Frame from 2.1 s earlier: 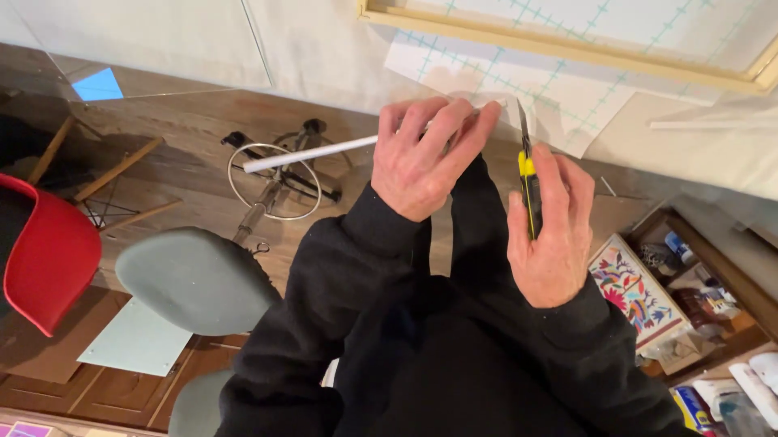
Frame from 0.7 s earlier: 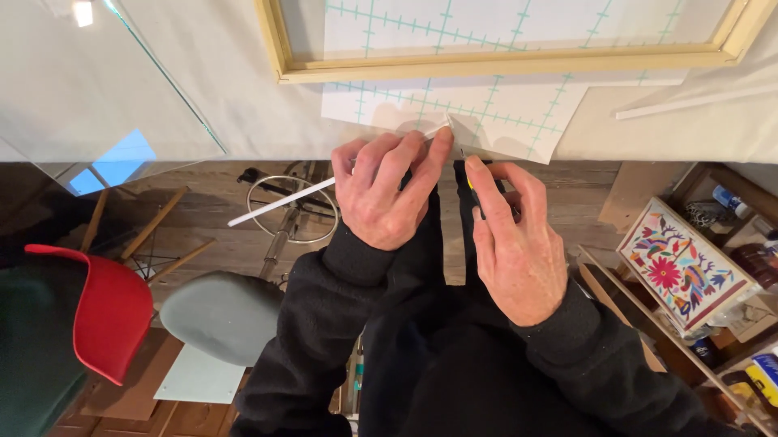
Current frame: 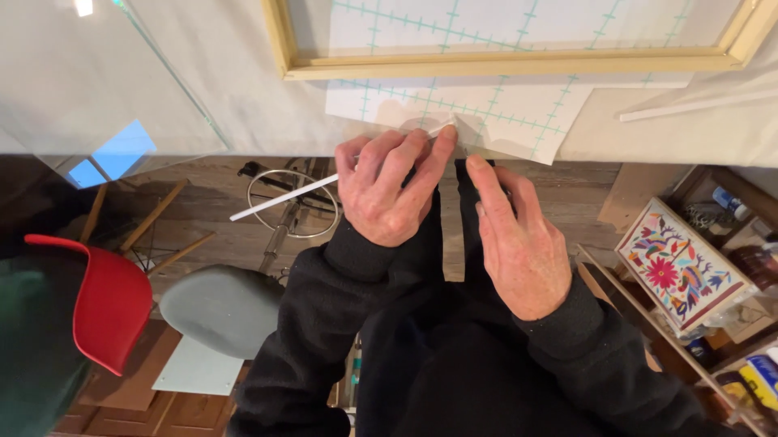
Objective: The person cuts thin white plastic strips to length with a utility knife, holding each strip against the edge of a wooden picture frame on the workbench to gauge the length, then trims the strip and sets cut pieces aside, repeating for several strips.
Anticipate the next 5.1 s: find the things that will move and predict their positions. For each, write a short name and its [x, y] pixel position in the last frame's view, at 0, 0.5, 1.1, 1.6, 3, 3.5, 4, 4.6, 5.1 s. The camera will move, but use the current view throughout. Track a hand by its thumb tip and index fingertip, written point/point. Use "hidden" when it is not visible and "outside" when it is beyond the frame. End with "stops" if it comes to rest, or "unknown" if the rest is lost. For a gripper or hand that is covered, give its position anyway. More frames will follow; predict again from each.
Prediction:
thin white plastic strip: [338, 175] [326, 182] [324, 182] [316, 245] [278, 418] [248, 425] outside outside outside
yellow and black utility knife: [474, 187] [471, 190] [478, 200] [483, 163] [320, 187] [365, 286] outside outside outside
left hand: [431, 158]/[448, 129] [423, 152]/[434, 132] [418, 157]/[429, 132] [391, 206]/[388, 186] [272, 371]/[260, 371] [252, 388]/[238, 385] outside outside outside
right hand: [479, 212]/[475, 160] [473, 216]/[471, 161] [479, 232]/[479, 177] [456, 168]/[488, 138] [328, 187]/[313, 183] [360, 297]/[348, 269] outside outside outside

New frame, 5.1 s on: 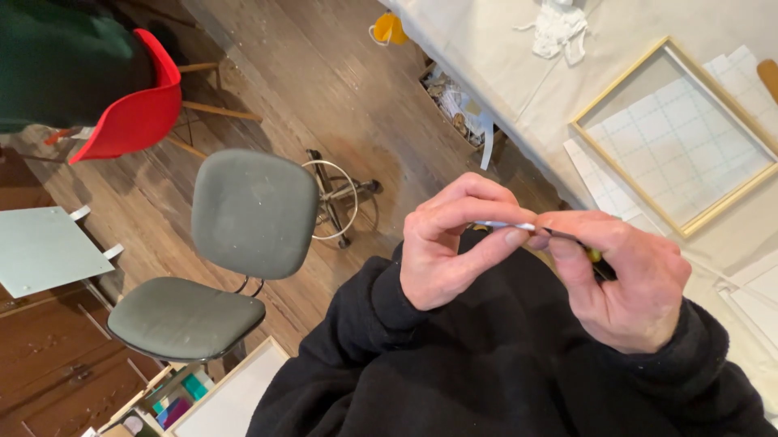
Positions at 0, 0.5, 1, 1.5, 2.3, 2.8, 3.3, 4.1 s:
thin white plastic strip: [478, 222] [501, 209] [509, 202] [522, 190] [479, 188] [504, 212] [475, 209] [512, 193]
yellow and black utility knife: [592, 255] [612, 258] [618, 267] [622, 269] [627, 273] [634, 271] [628, 261] [642, 254]
left hand: [518, 239]/[521, 226] [541, 233]/[543, 220] [552, 236]/[554, 224] [559, 253]/[573, 232] [559, 242]/[578, 223] [567, 247]/[575, 223] [565, 245]/[573, 228] [598, 232]/[618, 213]
right hand: [550, 227]/[561, 219] [559, 224]/[578, 215] [565, 221]/[587, 214] [566, 239]/[597, 224] [582, 230]/[597, 218] [584, 229]/[604, 219] [572, 237]/[586, 228] [588, 232]/[603, 222]

